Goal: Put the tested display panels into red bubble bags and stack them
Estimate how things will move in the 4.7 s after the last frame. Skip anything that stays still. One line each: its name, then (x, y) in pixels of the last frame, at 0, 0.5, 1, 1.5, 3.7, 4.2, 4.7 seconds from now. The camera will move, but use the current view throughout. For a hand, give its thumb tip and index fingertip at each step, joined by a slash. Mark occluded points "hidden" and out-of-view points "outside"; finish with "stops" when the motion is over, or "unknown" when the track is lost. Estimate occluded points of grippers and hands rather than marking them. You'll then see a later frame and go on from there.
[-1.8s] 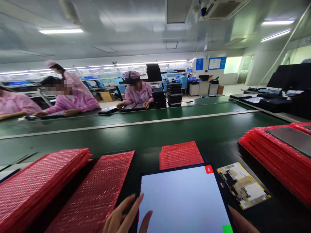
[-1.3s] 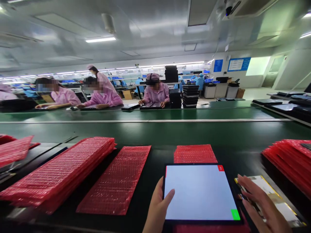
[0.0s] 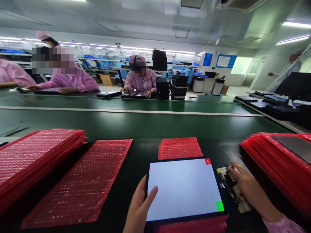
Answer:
display panel with silver back: (184, 189) (193, 198) (191, 186) (185, 180) (185, 176) (186, 166) (221, 127)
small stack of red bubble bags: (181, 151) (181, 151) (181, 151) (181, 151) (180, 175) (182, 167) (218, 133)
orange flex cable: hidden hidden (199, 166) (194, 172) (243, 176) stops
left hand: (155, 183)/(152, 173) (155, 189)/(151, 174) (168, 207)/(170, 183) (179, 195)/(180, 174) unknown
right hand: (234, 175)/(226, 170) (234, 199)/(225, 187) (216, 215)/(202, 200) (193, 219)/(188, 209) (191, 171)/(193, 181) (193, 156)/(189, 160) (224, 127)/(219, 128)

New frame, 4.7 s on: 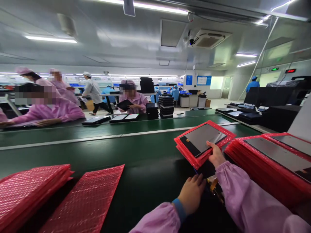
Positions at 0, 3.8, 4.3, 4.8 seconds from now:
display panel with silver back: (203, 139) (207, 155) stops
small stack of red bubble bags: (204, 145) (207, 160) stops
red bubble bag: (87, 201) (169, 227) (167, 220) (165, 213)
right hand: (207, 139)/(204, 141) (193, 228)/(186, 217) unknown

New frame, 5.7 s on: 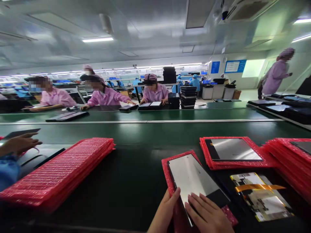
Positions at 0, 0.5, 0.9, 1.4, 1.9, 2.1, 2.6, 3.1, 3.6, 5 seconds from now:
red bubble bag: (195, 193) (195, 195) (200, 197) (195, 198) (193, 191) stops
display panel with silver back: (195, 186) (194, 190) (199, 193) (196, 195) (196, 191) (195, 195) (195, 190) stops
orange flex cable: (259, 187) (259, 187) (259, 187) (239, 203) (208, 190) (205, 191) (208, 182) (207, 180) (209, 191) (206, 193)
left hand: (179, 186)/(182, 183) (185, 195)/(183, 186) (190, 196)/(187, 183) (180, 198)/(178, 186) (178, 202)/(186, 225) (184, 207)/(180, 213) (199, 204)/(193, 212) (192, 220)/(193, 212) outside/(197, 230) outside
right hand: (198, 217)/(185, 206) outside/(189, 215) (255, 203)/(251, 196) (223, 206)/(212, 198) outside/(186, 218) outside/(187, 226) (192, 231)/(190, 232) (196, 204)/(196, 204) (196, 211)/(193, 215) (195, 217)/(190, 221)

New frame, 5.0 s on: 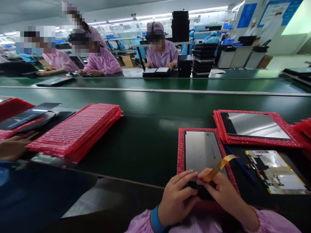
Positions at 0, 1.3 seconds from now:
left hand: (198, 197)/(198, 195) (193, 196)/(202, 188)

